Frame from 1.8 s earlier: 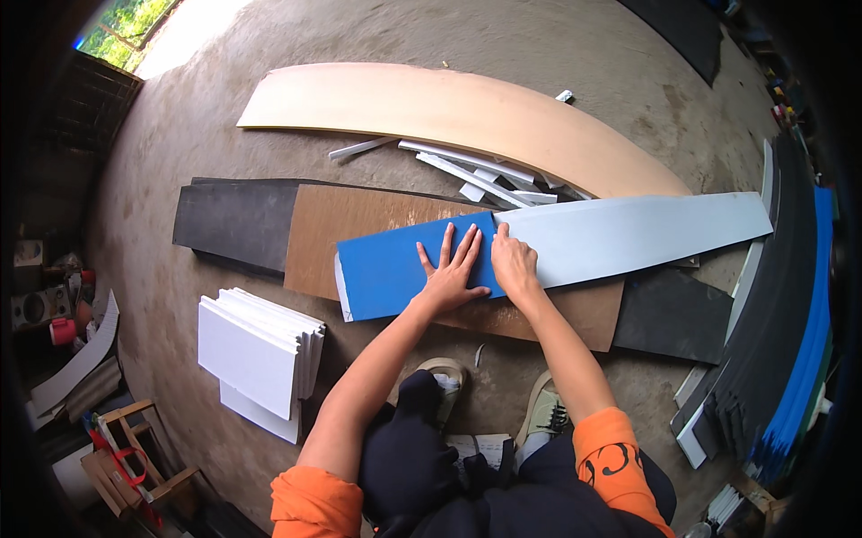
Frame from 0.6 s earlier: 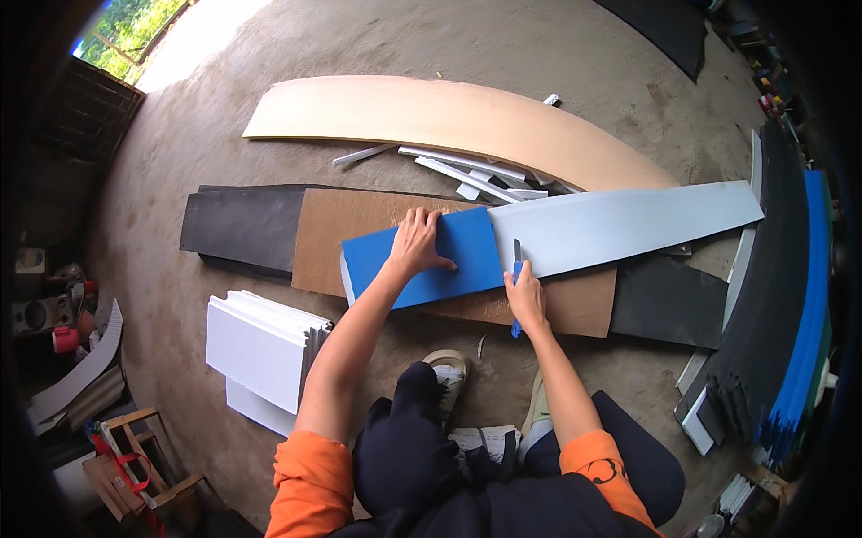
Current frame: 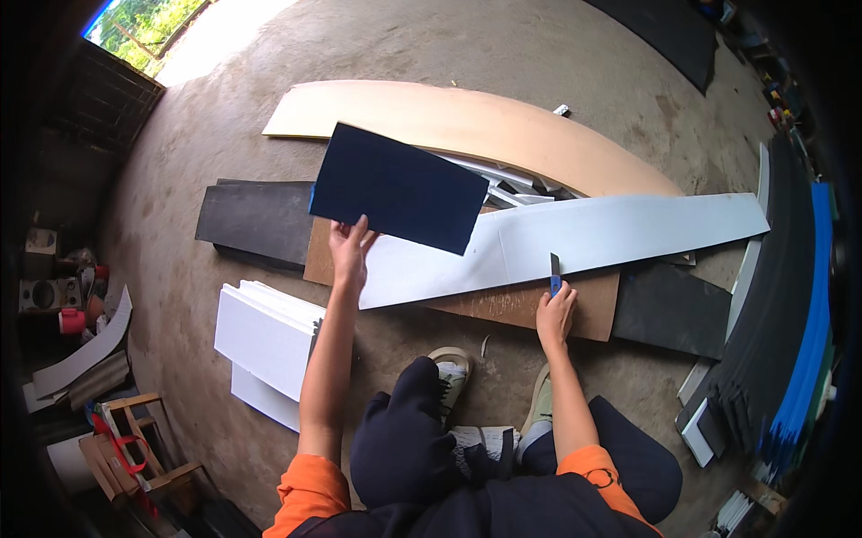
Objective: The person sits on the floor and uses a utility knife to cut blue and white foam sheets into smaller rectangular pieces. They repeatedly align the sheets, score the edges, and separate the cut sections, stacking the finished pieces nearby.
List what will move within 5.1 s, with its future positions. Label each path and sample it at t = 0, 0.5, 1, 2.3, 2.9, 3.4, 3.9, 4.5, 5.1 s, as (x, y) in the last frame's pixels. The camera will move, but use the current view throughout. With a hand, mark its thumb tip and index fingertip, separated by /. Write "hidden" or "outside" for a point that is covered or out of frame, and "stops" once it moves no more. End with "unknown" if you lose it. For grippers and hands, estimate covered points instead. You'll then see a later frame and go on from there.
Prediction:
blue rectangular foam template: (397, 187) (422, 243) (421, 242) (431, 258) stops
left hand: (368, 217)/(357, 210) (397, 281)/(378, 287) (379, 278)/(344, 266) (371, 300)/(352, 272) (369, 299)/(350, 272) (369, 301)/(350, 274) (368, 301)/(349, 274) (404, 290)/(380, 253) (368, 297)/(343, 281)
right hand: (550, 293)/(566, 283) (545, 292)/(574, 274) (494, 257)/(501, 245) (505, 288)/(509, 278) (513, 283)/(512, 279) (508, 286)/(510, 283) (507, 286)/(509, 281) (549, 281)/(550, 277) (504, 269)/(508, 267)

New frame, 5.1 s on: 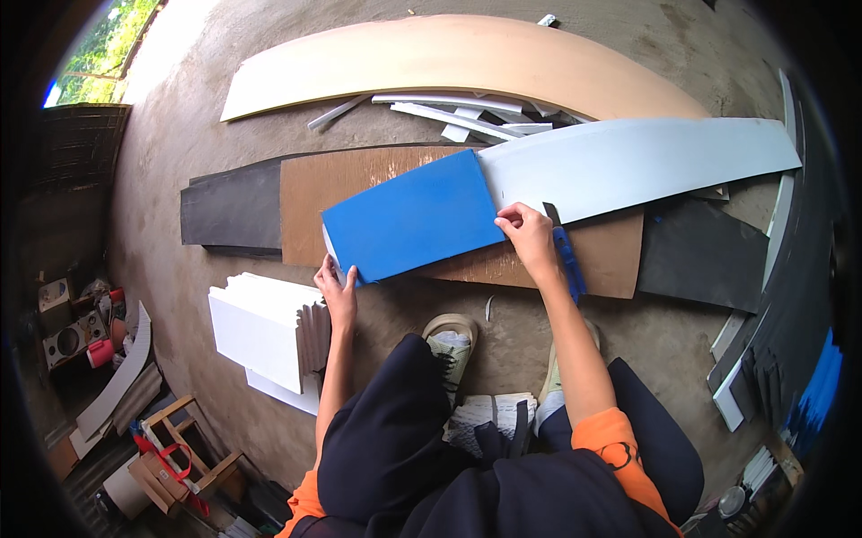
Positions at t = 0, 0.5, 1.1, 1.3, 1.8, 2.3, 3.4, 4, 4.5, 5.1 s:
blue rectangular foam template: (414, 217) (410, 214) (404, 221) (404, 221) (404, 221) (404, 221) (404, 221) (404, 221) (346, 239) (336, 242)
blue utility knife: (566, 252) (560, 242) (497, 173) (476, 166) (518, 256) (472, 166) (480, 185) (571, 304) (563, 338) (536, 318)
left hand: (354, 268)/(325, 255) (474, 243)/(442, 170) (482, 248)/(453, 169) unknown
right hand: (500, 218)/(505, 215) (555, 246)/(574, 237) (506, 186)/(516, 181) (491, 179)/(502, 177) (523, 253)/(534, 258) (491, 174)/(502, 179) (495, 196)/(506, 199) (563, 291)/(569, 280) (575, 277)/(570, 312) (541, 266)/(541, 256)

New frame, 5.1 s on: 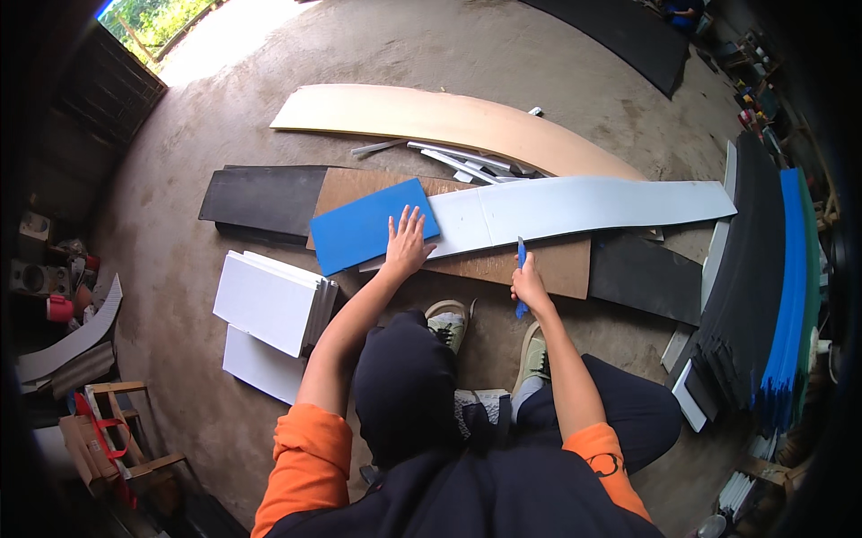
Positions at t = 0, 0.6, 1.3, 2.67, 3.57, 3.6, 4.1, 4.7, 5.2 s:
blue utility knife: (521, 269) (487, 205) (487, 212) (503, 274) (558, 206) (558, 209) (502, 230) (497, 232) (498, 236)
long white foam strip: (566, 207) (566, 207) (566, 207) (566, 207) (606, 201) (608, 202) (600, 208) stops
left hand: (434, 249)/(422, 218) (475, 210)/(469, 193) (475, 197)/(468, 197) (477, 205)/(466, 196) (493, 204)/(488, 191) (492, 206)/(487, 194) (488, 215)/(484, 208) (488, 221)/(485, 214) (487, 221)/(485, 215)
right hand: (517, 267)/(516, 262) (484, 207)/(493, 208) (482, 206)/(490, 212) (502, 275)/(509, 280) (556, 197)/(553, 205) (556, 200)/(553, 208) (500, 234)/(509, 237) (496, 236)/(503, 242) (495, 239)/(503, 245)

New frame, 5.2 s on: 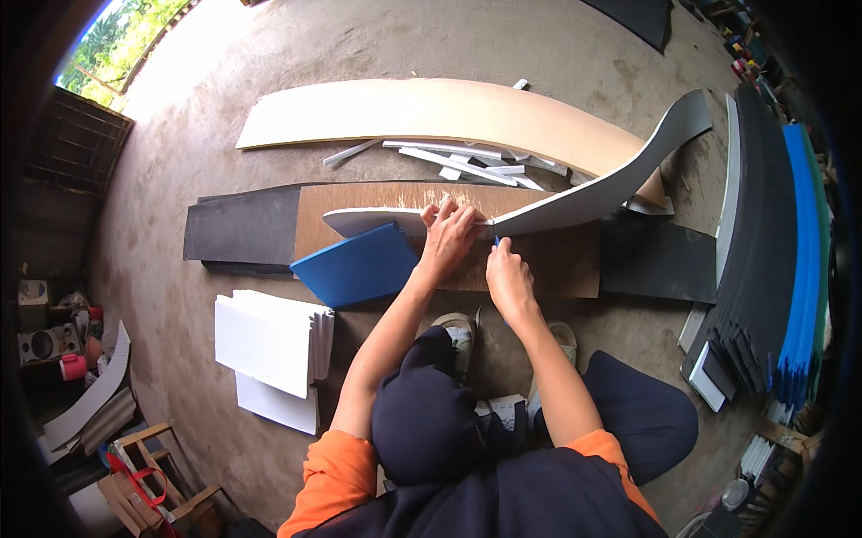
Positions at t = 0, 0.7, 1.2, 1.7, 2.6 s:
blue utility knife: (497, 243) (499, 261) (500, 262) (500, 264) (659, 178)
long white foam strip: (606, 195) (606, 195) (594, 195) (593, 171) (593, 171)
white rectangular foam piece: hidden hidden hidden (398, 221) (527, 251)
left hand: (483, 227)/(479, 221) (482, 232)/(478, 225) (477, 236)/(478, 225) (486, 225)/(481, 215) (471, 141)/(479, 124)
right hand: (494, 248)/(504, 252) (493, 251)/(499, 251) (480, 255)/(490, 251) (499, 269)/(507, 268) (628, 186)/(636, 165)

